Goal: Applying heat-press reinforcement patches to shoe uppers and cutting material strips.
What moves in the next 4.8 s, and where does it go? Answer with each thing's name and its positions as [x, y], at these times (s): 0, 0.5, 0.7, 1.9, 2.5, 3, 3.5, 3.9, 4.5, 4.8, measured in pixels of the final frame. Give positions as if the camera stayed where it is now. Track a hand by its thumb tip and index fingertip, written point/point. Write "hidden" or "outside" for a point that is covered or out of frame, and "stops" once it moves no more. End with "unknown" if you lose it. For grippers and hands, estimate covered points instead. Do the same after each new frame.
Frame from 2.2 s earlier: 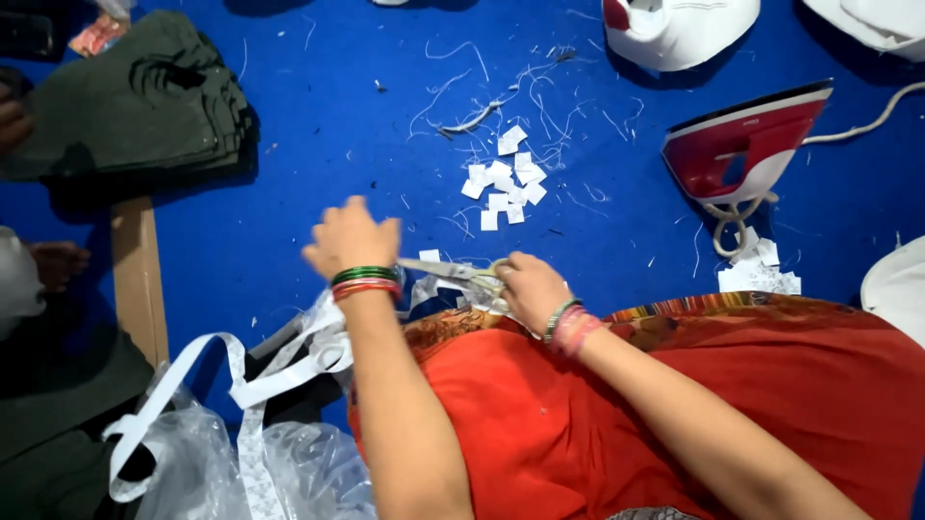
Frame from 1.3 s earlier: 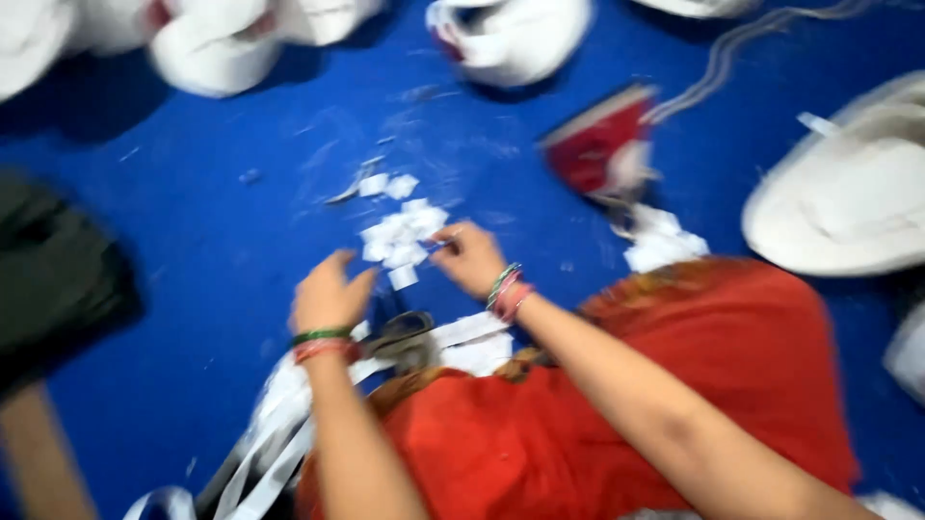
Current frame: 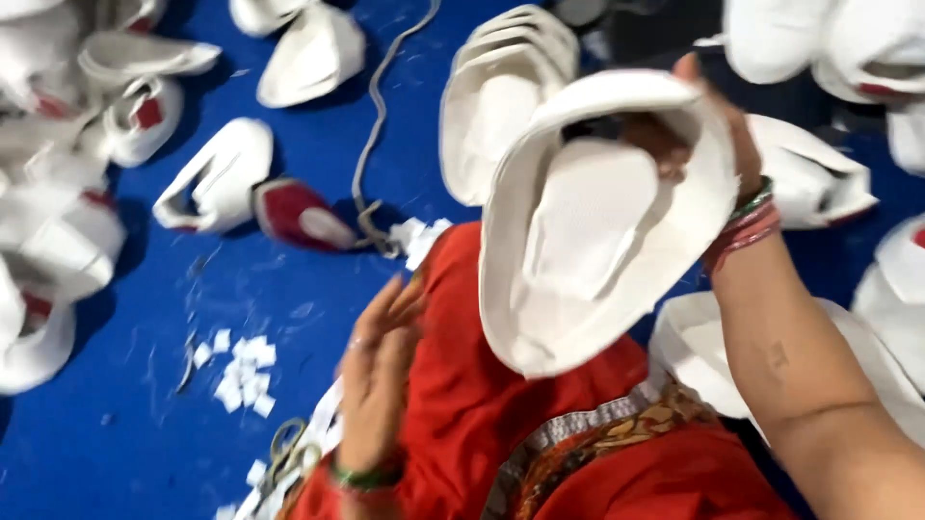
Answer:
white shoe upper with red heel: [600, 220] [359, 281] [343, 345] [346, 332] [348, 334] [349, 331] [352, 324] stops
small white square patch: [256, 472] [256, 472] [256, 472] [256, 472] hidden hidden [202, 356] [194, 347] [210, 368] hidden
left hand: [397, 332]/[389, 286] [322, 353]/[283, 323] [355, 354]/[340, 354] [260, 465]/[256, 456] [241, 453]/[244, 441] [229, 391]/[220, 384] [246, 357]/[247, 345] [244, 352]/[219, 327] [226, 370]/[232, 362] [306, 404]/[314, 385]
right hand: [701, 70]/[651, 134] [413, 246]/[380, 245] [356, 266]/[333, 292] [359, 356]/[326, 357] [361, 360]/[326, 358] [361, 358]/[326, 353] [368, 350]/[332, 349] [368, 355]/[331, 349] [368, 361]/[344, 351] [364, 358]/[342, 349]

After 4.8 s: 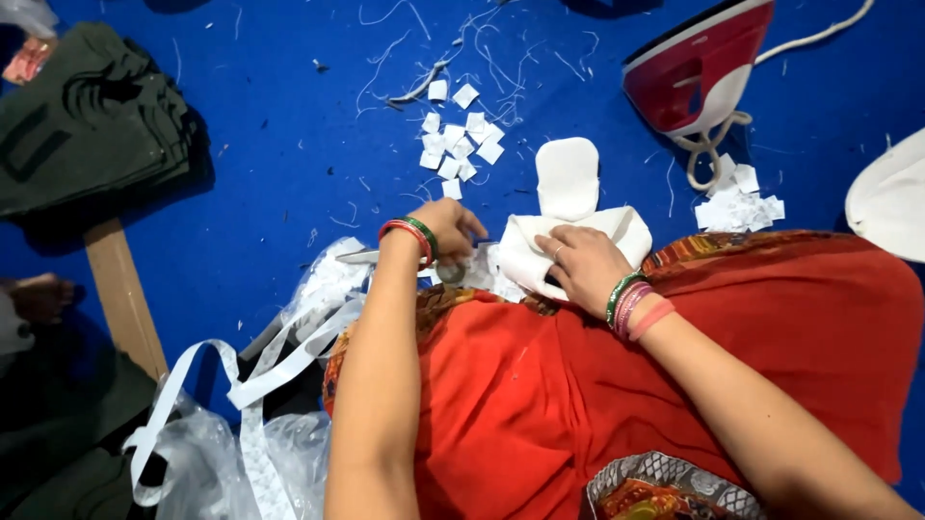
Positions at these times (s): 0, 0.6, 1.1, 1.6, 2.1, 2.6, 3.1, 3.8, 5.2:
red and white electric iron: [697, 69] [697, 69] [697, 69] [697, 69] [697, 69] [697, 69] [660, 48] [623, 134] [602, 155]
white shoe upper with red heel: [572, 225] [565, 226] [567, 222] [552, 244] [563, 249] [560, 247] [567, 244] [558, 241] [556, 251]
small white square patch: hidden [342, 247] [343, 238] [542, 159] [557, 176] [558, 175] [552, 170] hidden hidden
left hand: [466, 251]/[482, 241] [342, 251]/[336, 241] [332, 232]/[331, 227] [528, 162]/[532, 157] [545, 173]/[542, 171] [547, 213]/[546, 181] [541, 211]/[541, 177] [577, 226]/[547, 203] [613, 242]/[555, 195]
right hand: [553, 269]/[540, 240] [548, 269]/[533, 238] [545, 268]/[533, 239] [553, 255]/[565, 189] [548, 267]/[561, 179] [569, 256]/[560, 180] [651, 88]/[683, 66] [565, 161]/[585, 124] [546, 163]/[574, 134]

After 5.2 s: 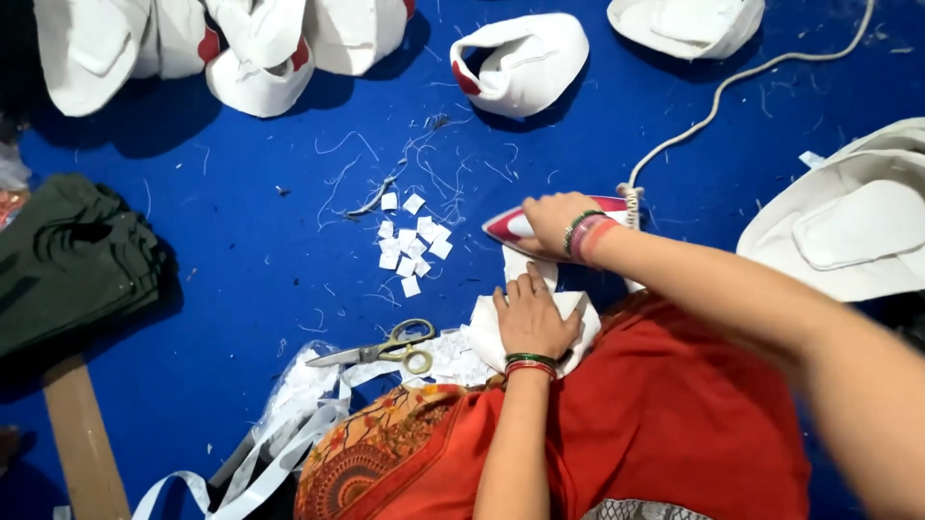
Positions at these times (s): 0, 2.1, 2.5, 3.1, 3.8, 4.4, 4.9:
red and white electric iron: [564, 227] [609, 161] stops
white shoe upper with red heel: hidden outside outside [617, 329] [511, 272] stops
right hand: [516, 236]/[537, 211] outside outside [702, 329]/[653, 307] [525, 330]/[498, 299] [502, 306]/[485, 280] [501, 305]/[487, 276]

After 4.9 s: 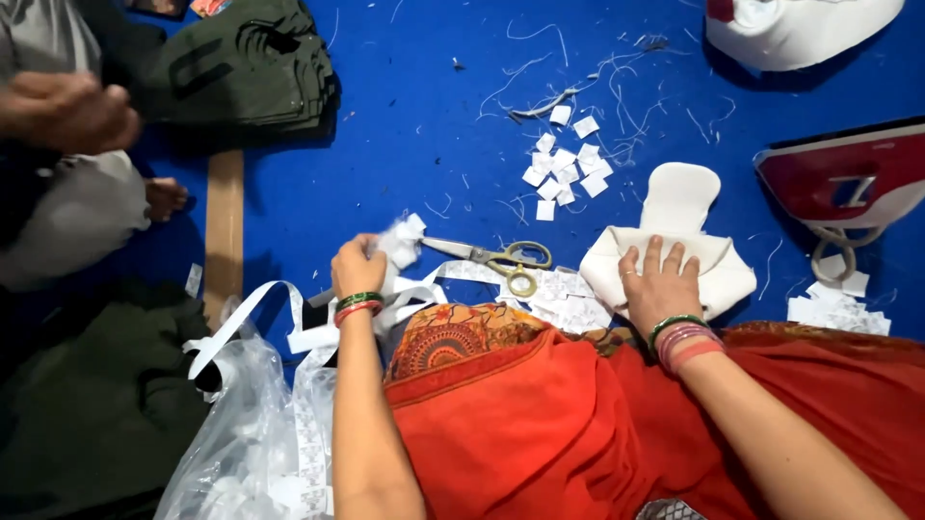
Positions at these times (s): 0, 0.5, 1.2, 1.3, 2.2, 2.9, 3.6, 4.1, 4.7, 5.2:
red and white electric iron: [846, 178] [846, 178] [846, 178] [846, 178] [846, 178] [846, 178] [778, 219] [769, 226] [793, 177] [781, 222]
white shoe upper with red heel: [669, 248] [680, 253] [685, 250] [685, 263] [668, 303] [665, 307] [668, 302] [666, 306] [670, 291] [670, 296]
small white square patch: hidden hidden [417, 206] [422, 197] [698, 226] [692, 230] hidden hidden hidden hidden
left hand: [382, 255]/[374, 240] [433, 212]/[431, 201] [423, 205]/[417, 204] [421, 194]/[419, 187] [686, 222]/[695, 213] [659, 270]/[681, 233] [706, 277]/[699, 253] [722, 332]/[698, 275] [719, 329]/[695, 268] [722, 328]/[700, 265]
right hand: [638, 283]/[634, 248] [646, 287]/[644, 250] [658, 277]/[652, 249] [656, 288]/[651, 261] [663, 313]/[700, 235] [849, 231]/outside [697, 232]/[735, 210] [687, 233]/[722, 212] [694, 207]/[737, 185] [697, 225]/[735, 206]

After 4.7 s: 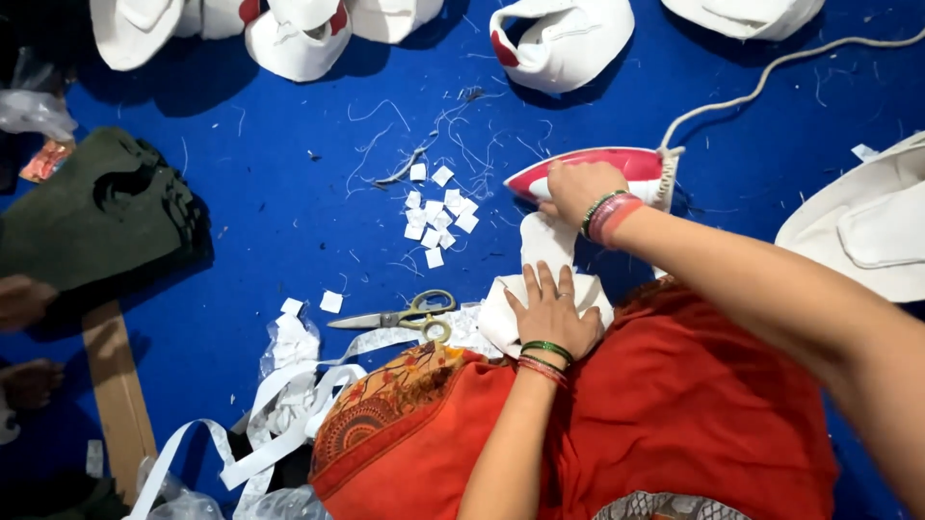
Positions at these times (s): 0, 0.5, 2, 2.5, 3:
red and white electric iron: [596, 178] [599, 216] [687, 183] stops
right hand: [538, 219]/[565, 191] [546, 233]/[571, 208] [764, 429]/[752, 404] outside [666, 483]/[637, 485]

